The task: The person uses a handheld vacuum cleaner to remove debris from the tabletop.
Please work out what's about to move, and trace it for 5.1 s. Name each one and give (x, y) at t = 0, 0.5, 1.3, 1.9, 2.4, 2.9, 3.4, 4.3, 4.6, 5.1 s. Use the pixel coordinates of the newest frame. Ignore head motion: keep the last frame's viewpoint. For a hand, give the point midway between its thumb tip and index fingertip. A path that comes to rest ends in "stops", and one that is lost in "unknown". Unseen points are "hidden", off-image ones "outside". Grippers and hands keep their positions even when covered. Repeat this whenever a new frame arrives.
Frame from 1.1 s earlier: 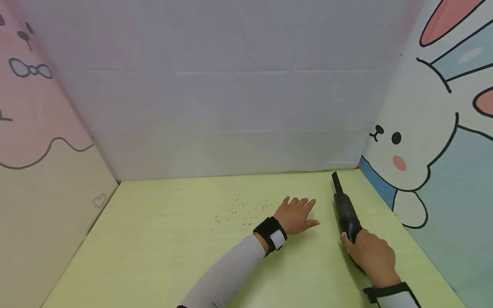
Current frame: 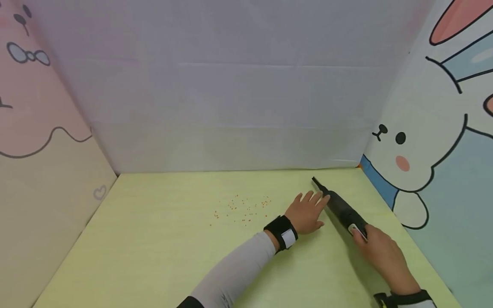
black handheld vacuum cleaner: (347, 216) (342, 219) (342, 226) (341, 226) (338, 225) (332, 222) (330, 221) (329, 227) (330, 231) (330, 234)
left hand: (325, 211) (326, 210) (326, 221) (323, 220) (319, 219) (315, 215) (310, 214) (308, 220) (309, 224) (309, 228)
right hand: (358, 236) (356, 237) (363, 248) (361, 248) (357, 246) (351, 242) (347, 241) (347, 247) (349, 252) (350, 257)

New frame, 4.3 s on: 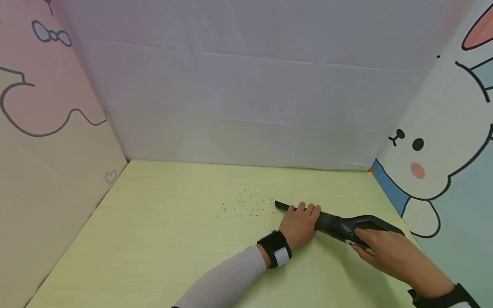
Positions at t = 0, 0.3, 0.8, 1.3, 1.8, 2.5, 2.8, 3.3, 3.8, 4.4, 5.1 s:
black handheld vacuum cleaner: (337, 227) (338, 231) (338, 234) (339, 233) (339, 225) (334, 217) (333, 217) (333, 220) (331, 222) stops
right hand: (355, 248) (357, 254) (357, 258) (358, 258) (354, 249) (348, 238) (348, 238) (348, 240) (348, 243) (346, 246) (342, 244)

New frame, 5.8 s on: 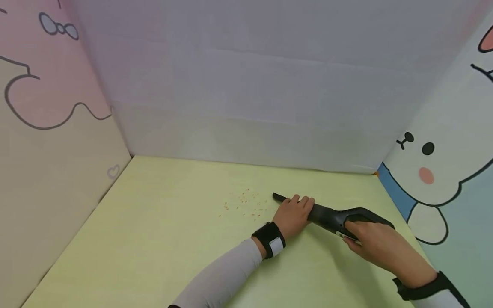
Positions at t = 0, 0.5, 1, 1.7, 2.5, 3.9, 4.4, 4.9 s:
black handheld vacuum cleaner: (331, 219) (327, 223) (327, 228) (324, 234) (319, 239) (312, 221) (308, 219) (304, 218)
left hand: (310, 211) (306, 215) (305, 220) (300, 226) (296, 230) (293, 214) (291, 211) (286, 212)
right hand: (346, 240) (345, 244) (345, 250) (343, 258) (337, 263) (327, 243) (322, 238) (320, 237)

